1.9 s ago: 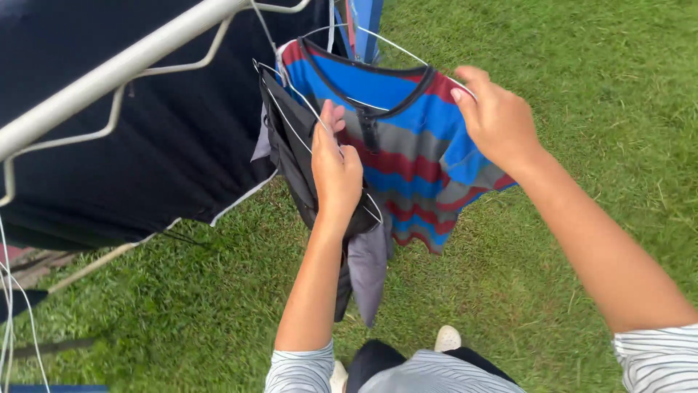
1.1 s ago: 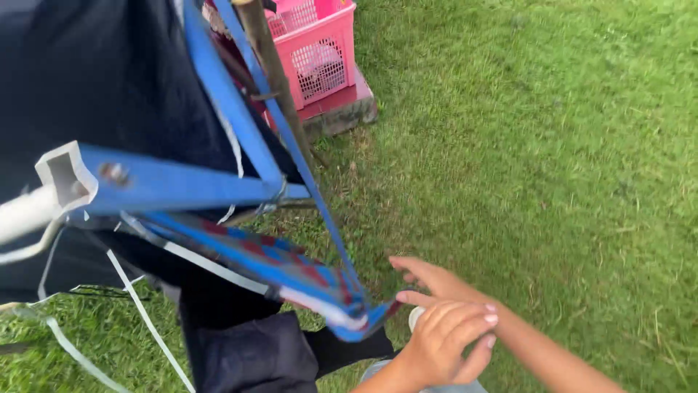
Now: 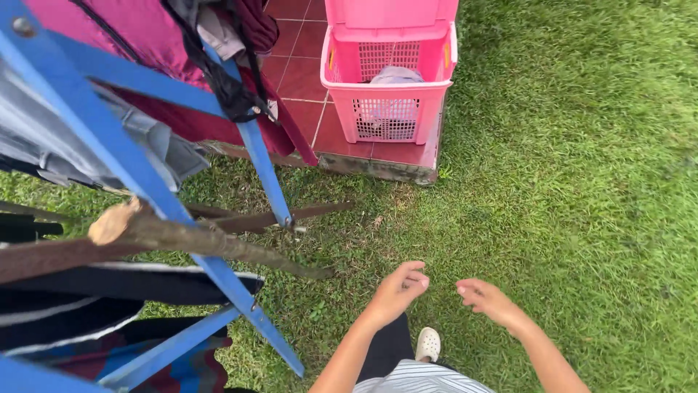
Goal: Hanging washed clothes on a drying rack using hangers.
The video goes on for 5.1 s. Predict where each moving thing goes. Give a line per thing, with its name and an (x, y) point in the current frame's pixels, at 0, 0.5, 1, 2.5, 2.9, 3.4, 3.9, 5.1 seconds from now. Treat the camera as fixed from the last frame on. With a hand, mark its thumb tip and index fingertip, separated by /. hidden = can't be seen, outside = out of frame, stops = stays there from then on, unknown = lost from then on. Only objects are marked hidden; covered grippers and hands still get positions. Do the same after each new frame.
black long-sleeved top: hidden hidden (340, 105) (340, 105) (340, 105) (340, 105) (340, 105) (334, 148)
pale blue garment: (393, 87) (393, 87) (393, 87) (365, 208) (392, 199) (359, 166) (338, 142) (312, 164)
light pink garment: hidden hidden hidden (342, 194) (355, 205) (355, 202) (292, 160) (290, 161)
left hand: (424, 285)/(423, 267) (382, 200)/(378, 194) (351, 172)/(347, 157) (309, 184)/(311, 174) (336, 186)/(338, 180) (337, 192)/(340, 188) (277, 133)/(279, 121) (297, 174)/(294, 166)
right hand: (463, 291)/(460, 285) (419, 222)/(419, 225) (375, 171)/(378, 169) (365, 207)/(358, 171) (382, 230)/(385, 227) (374, 215)/(382, 206) (334, 202)/(337, 189) (338, 171)/(354, 172)

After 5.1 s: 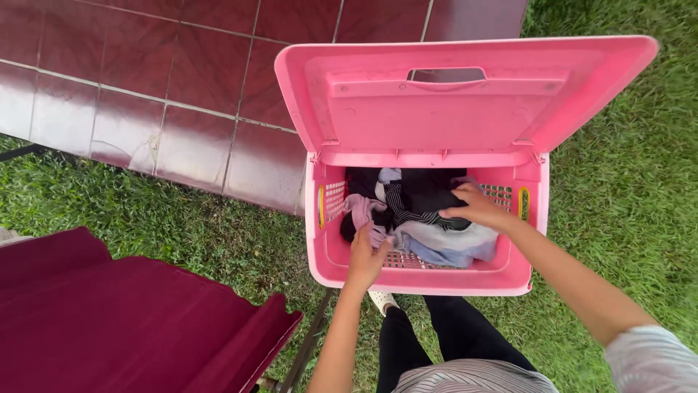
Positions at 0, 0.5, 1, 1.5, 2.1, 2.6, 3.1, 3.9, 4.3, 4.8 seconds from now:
black long-sleeved top: (434, 196) (406, 164) (353, 227) (412, 197) (347, 305) outside outside outside outside outside
light pink garment: (365, 216) (317, 242) (317, 242) (317, 242) (317, 242) (317, 242) hidden hidden hidden hidden
left hand: (389, 244)/(374, 223) (345, 235)/(349, 226) (316, 221)/(352, 206) (365, 206)/(393, 207) (386, 291)/(352, 250) outside outside outside outside outside
right hand: (439, 216)/(449, 194) (459, 178)/(445, 142) (391, 253)/(381, 213) (408, 138)/(404, 134) (346, 240)/(334, 233) outside outside outside outside outside

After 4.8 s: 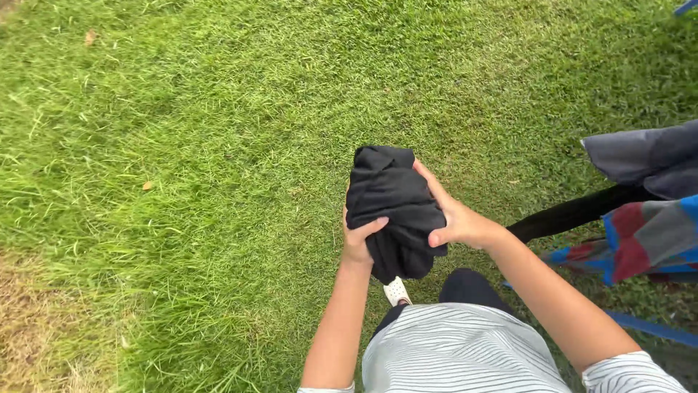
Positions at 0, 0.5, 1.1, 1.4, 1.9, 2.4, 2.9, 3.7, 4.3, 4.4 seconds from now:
black long-sleeved top: (393, 210) (400, 100) outside outside outside outside (474, 21) outside outside outside
left hand: (392, 225)/(363, 182) (404, 140)/(399, 85) outside outside outside outside outside outside outside outside
right hand: (425, 253)/(414, 165) (430, 64)/(429, 58) outside outside outside outside (485, 42)/(515, 32) outside (632, 22)/(599, 26) (640, 9)/(616, 22)

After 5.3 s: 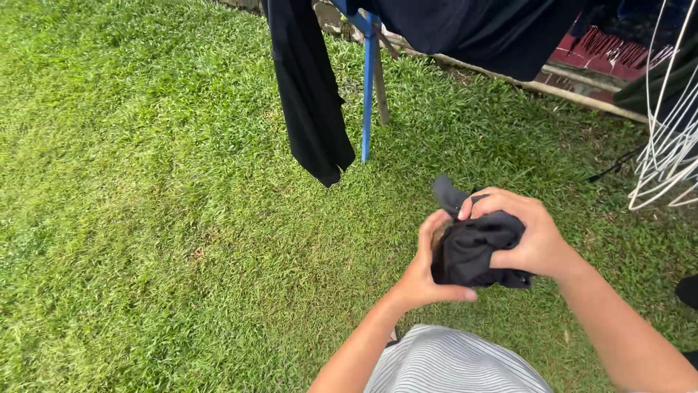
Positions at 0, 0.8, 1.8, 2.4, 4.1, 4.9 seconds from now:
black long-sleeved top: (480, 249) (454, 227) (436, 178) (435, 224) (423, 224) (310, 204)
white wire hanger: hidden hidden hidden hidden (497, 161) (318, 181)
left hand: (467, 295)/(450, 217) (496, 286)/(509, 277) (465, 223)/(412, 157) (434, 222)/(418, 199) (368, 236)/(380, 213) (307, 214)/(255, 187)
right hand: (480, 263)/(473, 225) (432, 198)/(417, 199) (426, 194)/(436, 150) outside (450, 200)/(470, 180) (320, 198)/(317, 171)

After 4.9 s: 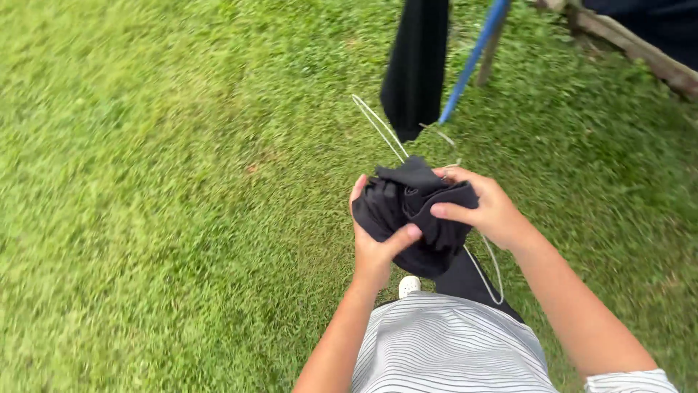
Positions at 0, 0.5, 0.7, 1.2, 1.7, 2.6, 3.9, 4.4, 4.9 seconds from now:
black long-sleeved top: (417, 216) (358, 150) (313, 122) outside outside outside outside outside outside
white wire hanger: (431, 191) (347, 104) (291, 59) outside outside outside outside outside outside
left hand: (415, 231)/(358, 178) (314, 171)/(281, 168) (261, 120)/(286, 109) outside outside outside outside outside outside
right hand: (429, 212)/(432, 177) (367, 85)/(361, 76) (308, 58)/(306, 51) outside outside outside outside outside outside

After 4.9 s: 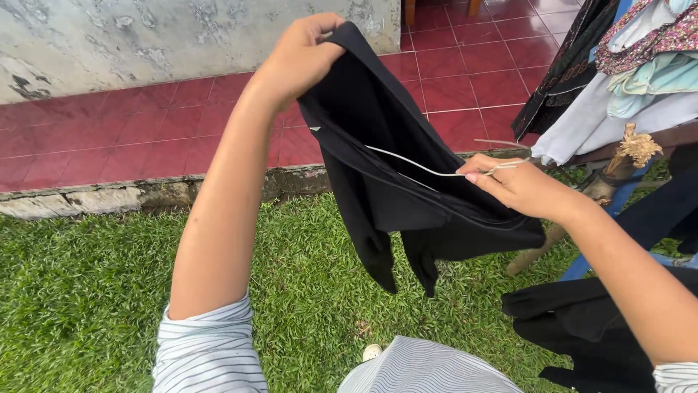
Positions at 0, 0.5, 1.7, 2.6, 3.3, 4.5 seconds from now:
black long-sleeved top: (404, 180) (442, 223) (508, 223) (509, 158) (505, 175) (506, 155)
white wire hanger: (447, 175) (467, 152) (522, 162) (469, 115) (466, 114) (500, 102)
left hand: (340, 45)/(353, 49) (392, 114)/(396, 88) (443, 147)/(452, 131) (381, 121)/(397, 94) (377, 59)/(379, 44) (369, 137)/(401, 108)
right hand: (476, 177)/(467, 175) (476, 142)/(475, 135) (565, 134)/(559, 109) (667, 180)/outside (671, 104)/(656, 81) outside

